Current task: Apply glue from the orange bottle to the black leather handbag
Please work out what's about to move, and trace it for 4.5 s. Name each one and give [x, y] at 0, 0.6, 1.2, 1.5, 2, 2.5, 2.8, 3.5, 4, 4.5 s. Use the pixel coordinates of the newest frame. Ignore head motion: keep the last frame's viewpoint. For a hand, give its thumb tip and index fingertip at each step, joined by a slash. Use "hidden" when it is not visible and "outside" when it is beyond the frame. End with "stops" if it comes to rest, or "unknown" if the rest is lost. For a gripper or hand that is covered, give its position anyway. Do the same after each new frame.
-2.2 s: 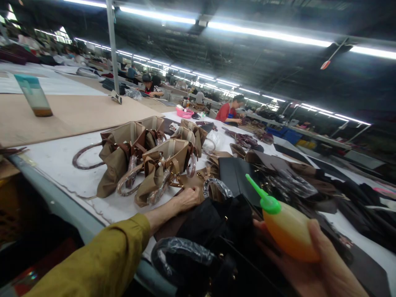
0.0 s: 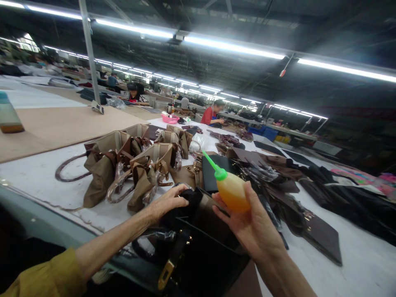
orange glue bottle with green nozzle: [233, 191] [230, 197] [272, 200] [300, 228] [348, 267] [328, 257] [322, 264] [318, 266] [303, 258] [299, 256]
black leather handbag: [201, 252] [196, 242] [212, 244] [199, 252] [195, 258] [187, 263] [183, 262] [189, 253] [193, 244] [194, 247]
left hand: [189, 205]/[191, 199] [201, 204]/[194, 203] [213, 194]/[208, 197] [229, 200]/[225, 200] [231, 217]/[230, 215] [229, 223]/[228, 222] [226, 222]/[226, 221] [227, 218]/[225, 215] [226, 218]/[224, 216] [226, 221]/[225, 220]
right hand: [246, 181]/[228, 181] [245, 188]/[226, 186] [286, 196]/[264, 195] [314, 223]/[290, 215] [353, 274]/[357, 246] [331, 263]/[337, 238] [325, 276]/[331, 246] [320, 272]/[326, 247] [305, 267]/[309, 243] [299, 266]/[305, 242]

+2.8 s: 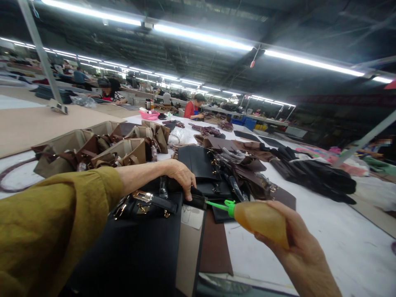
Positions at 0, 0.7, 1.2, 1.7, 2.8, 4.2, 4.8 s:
orange glue bottle with green nozzle: [258, 219] [258, 222] [250, 220] [248, 219] [232, 258] [229, 238] [223, 239]
black leather handbag: [145, 246] [152, 236] [158, 228] [158, 231] [158, 239] [149, 237] [150, 238]
left hand: [190, 203]/[191, 203] [190, 199]/[191, 197] [191, 199]/[190, 198] [190, 202]/[191, 201] [187, 213]/[187, 205] [170, 213]/[172, 216] [170, 215]/[171, 220]
right hand: [258, 228]/[266, 205] [257, 227]/[265, 206] [250, 226]/[256, 207] [246, 226]/[254, 207] [232, 266]/[234, 243] [229, 241]/[234, 227] [222, 242]/[227, 226]

